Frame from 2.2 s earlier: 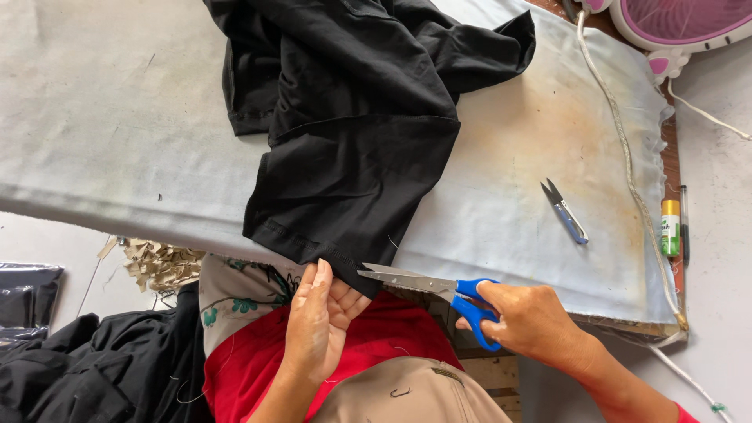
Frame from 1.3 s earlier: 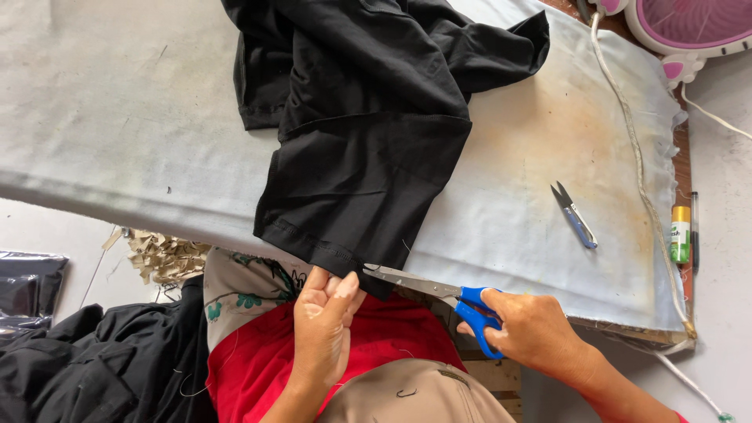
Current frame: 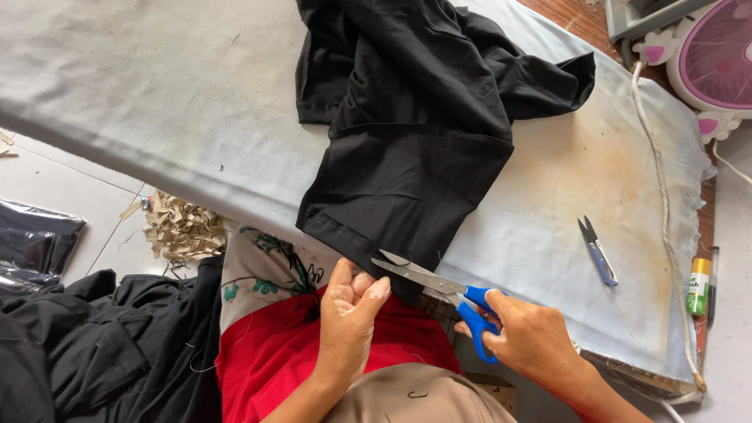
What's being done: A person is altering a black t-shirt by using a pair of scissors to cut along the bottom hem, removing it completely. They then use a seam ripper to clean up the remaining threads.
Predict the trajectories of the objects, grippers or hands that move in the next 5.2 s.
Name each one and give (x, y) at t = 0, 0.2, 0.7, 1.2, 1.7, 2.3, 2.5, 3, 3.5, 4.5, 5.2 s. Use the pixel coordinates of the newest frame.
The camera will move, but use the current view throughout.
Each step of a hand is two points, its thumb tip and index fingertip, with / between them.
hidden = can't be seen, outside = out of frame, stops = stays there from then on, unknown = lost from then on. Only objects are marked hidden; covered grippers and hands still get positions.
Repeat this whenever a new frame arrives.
blue-handled scissors: (452, 291) (456, 291) (447, 281) (437, 273) (439, 273) (434, 266) (427, 262) (429, 260) (431, 259) (443, 265) (417, 194)
left hand: (387, 288)/(383, 257) (379, 282)/(372, 248) (384, 283)/(378, 252) (380, 278)/(372, 242) (362, 267)/(355, 235) (376, 269)/(356, 231) (382, 271)/(364, 235) (387, 272)/(371, 235) (392, 276)/(371, 232) (402, 279)/(392, 249) (401, 281)/(380, 239)
right hand: (464, 332)/(498, 322) (470, 327)/(507, 327) (459, 321)/(492, 312) (444, 321)/(481, 302) (450, 318)/(484, 302) (452, 302)/(479, 297) (433, 302)/(470, 292) (436, 297)/(472, 291) (451, 285)/(475, 291) (445, 312)/(482, 299) (418, 254)/(426, 236)

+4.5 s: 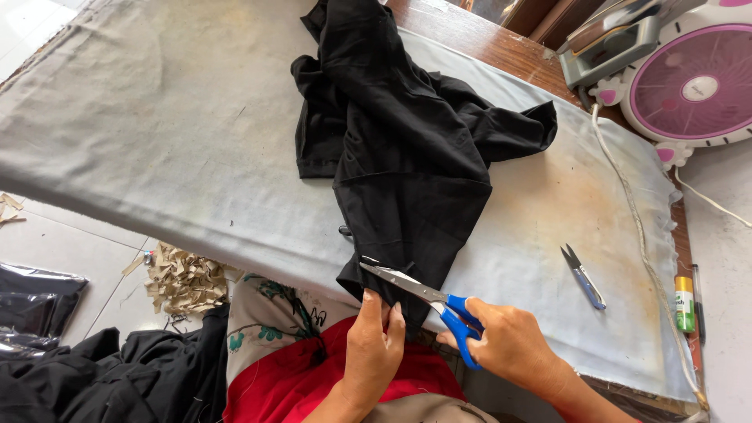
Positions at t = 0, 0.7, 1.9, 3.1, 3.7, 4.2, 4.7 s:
black t-shirt: (402, 167) (402, 165) hidden (343, 118) (331, 177) (331, 190) (371, 202)
blue-handled scissors: (437, 300) (406, 234) (613, 239) stops
small thread snips: (583, 277) (583, 277) (583, 277) (376, 158) (388, 94) (399, 38) (437, 161)
right hand: (443, 345)/(477, 330) (412, 290)/(418, 273) (619, 271)/(621, 261) (355, 167)/(364, 174) (336, 87)/(353, 34) (378, 65)/(377, 53) (432, 193)/(436, 142)

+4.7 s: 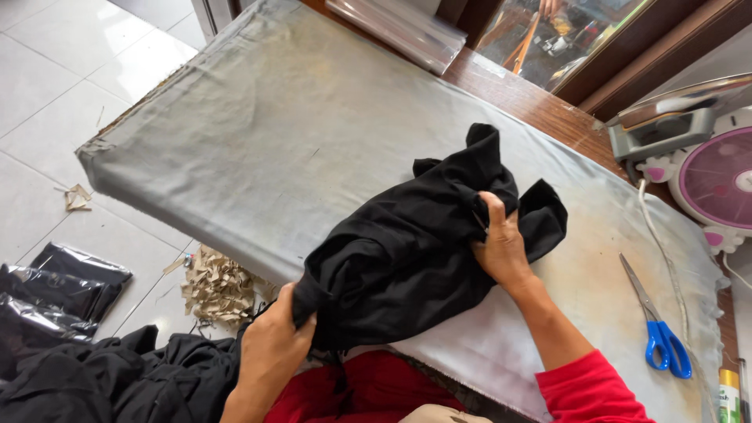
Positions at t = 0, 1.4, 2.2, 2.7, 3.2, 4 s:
black t-shirt: (417, 247) (355, 171) (364, 199) (358, 201) (357, 208) (350, 194)
small thread snips: (481, 215) (445, 266) (568, 251) (386, 317) (385, 334) (379, 300)
left hand: (315, 323)/(300, 293) (325, 274)/(315, 248) (323, 333)/(286, 312) (329, 329)/(302, 316) (329, 331)/(324, 312) (330, 258)/(324, 273)
right hand: (474, 245)/(484, 199) (451, 263)/(446, 258) (554, 259)/(560, 262) (365, 316)/(359, 308) (361, 343)/(358, 353) (371, 318)/(364, 291)

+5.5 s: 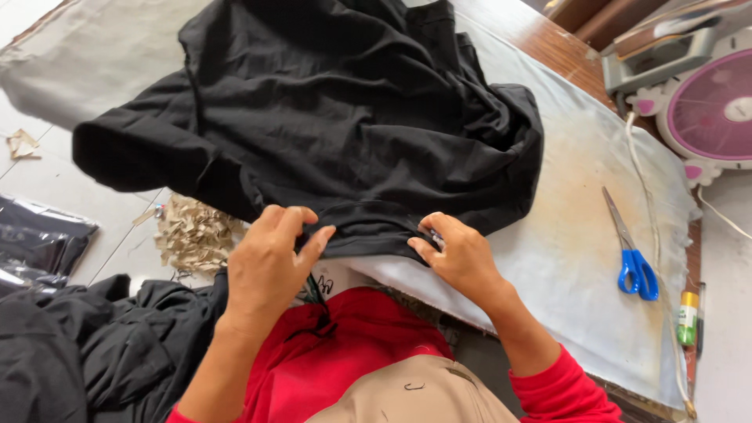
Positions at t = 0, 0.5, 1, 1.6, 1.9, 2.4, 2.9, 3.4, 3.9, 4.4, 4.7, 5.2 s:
black t-shirt: (335, 123) (347, 122) (339, 126) (340, 125) (342, 119) (350, 119) (357, 116) (357, 117) (365, 115) (357, 113) stops
small thread snips: (434, 237) (487, 228) (496, 221) (507, 213) (512, 209) (519, 226) (553, 241) (515, 247) (573, 272) (547, 275) stops
left hand: (324, 238)/(309, 229) (292, 243)/(292, 239) (251, 216)/(262, 218) (287, 238)/(295, 235) (279, 233)/(290, 227) (333, 239)/(326, 232) (435, 252)/(456, 250) (402, 245)/(412, 233) (417, 249)/(452, 254) (407, 242)/(444, 245) (409, 244)/(447, 248) (410, 251)/(444, 261)
right hand: (416, 248)/(427, 239) (462, 235)/(457, 231) (457, 245)/(466, 255) (471, 230)/(474, 245) (466, 232)/(480, 247) (459, 236)/(466, 246) (475, 241)/(476, 255) (447, 260)/(453, 270) (480, 271)/(474, 275) (478, 287)/(484, 281) (470, 280)/(478, 275) (454, 284)/(469, 264)

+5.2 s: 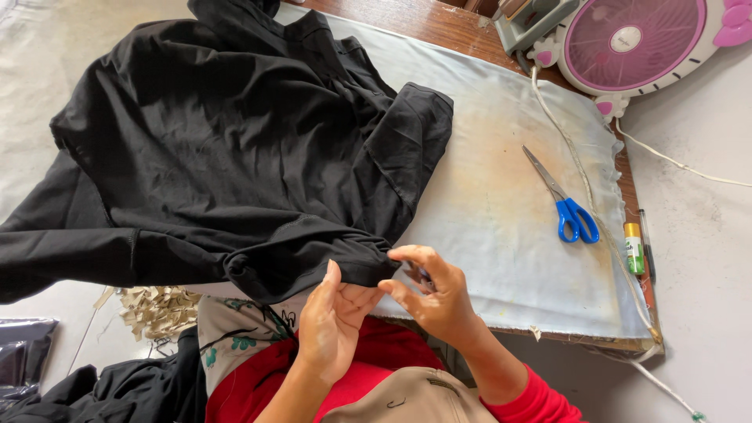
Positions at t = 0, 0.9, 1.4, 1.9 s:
black t-shirt: (235, 153) (244, 147) (234, 153) (171, 123)
small thread snips: (418, 275) (486, 210) (521, 225) (521, 225)
left hand: (333, 270)/(373, 269) (277, 291)/(303, 288) (179, 244)/(179, 242) outside
right hand: (386, 290)/(395, 266) (457, 222)/(470, 197) (401, 145)/(396, 138) (549, 32)/(551, 12)

